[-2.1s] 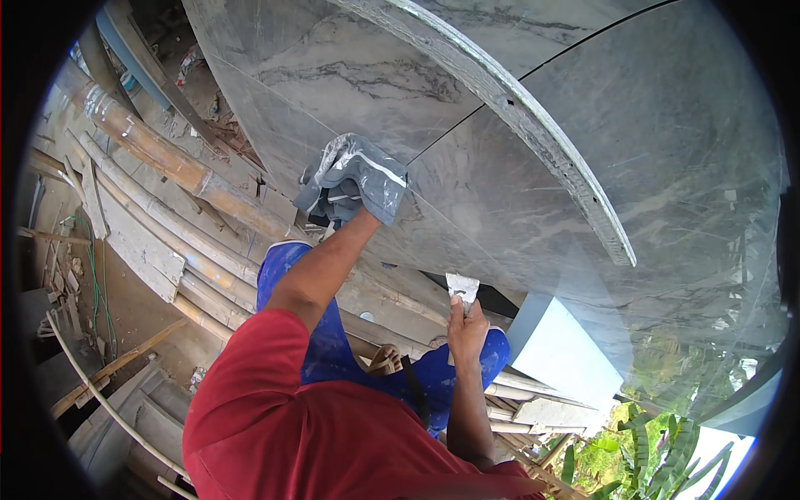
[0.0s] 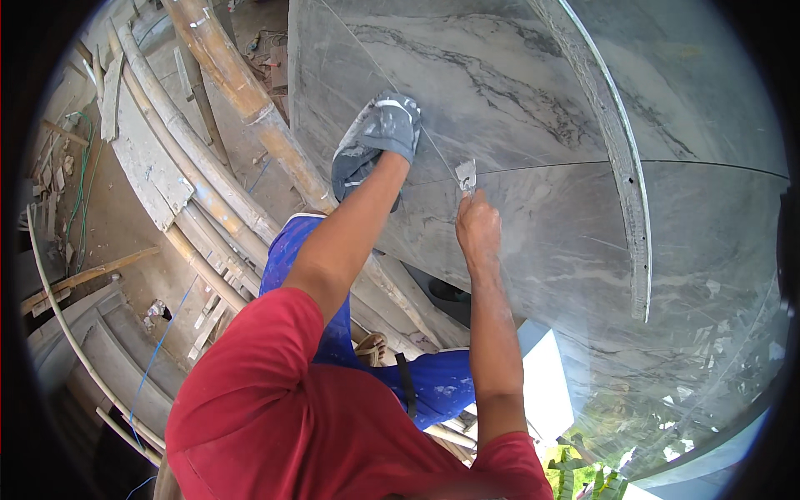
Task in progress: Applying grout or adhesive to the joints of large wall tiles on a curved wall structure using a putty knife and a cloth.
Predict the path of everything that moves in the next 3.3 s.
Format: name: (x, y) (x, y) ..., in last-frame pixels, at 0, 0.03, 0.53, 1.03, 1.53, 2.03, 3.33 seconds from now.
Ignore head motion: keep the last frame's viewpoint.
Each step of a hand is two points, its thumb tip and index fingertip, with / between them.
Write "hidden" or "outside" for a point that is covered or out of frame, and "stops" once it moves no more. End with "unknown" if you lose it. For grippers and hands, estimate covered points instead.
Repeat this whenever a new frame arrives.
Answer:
gray stained cloth: (378, 140) (375, 139) (370, 132) (371, 135) (368, 134) (365, 134) (358, 141)
metal putty knife: (468, 180) (466, 180) (461, 179) (457, 171) (441, 147) (427, 125) (379, 51)
left hand: (411, 120)/(405, 121) (410, 114)/(403, 116) (404, 118)/(403, 116) (409, 112)/(404, 111) (399, 113)/(396, 113) (405, 115)/(396, 114) (388, 106)/(402, 100)
right hand: (468, 198)/(474, 208) (466, 197)/(472, 207) (455, 189)/(460, 199) (452, 183)/(458, 193) (437, 161)/(443, 169) (421, 136)/(428, 142) (383, 68)/(387, 69)

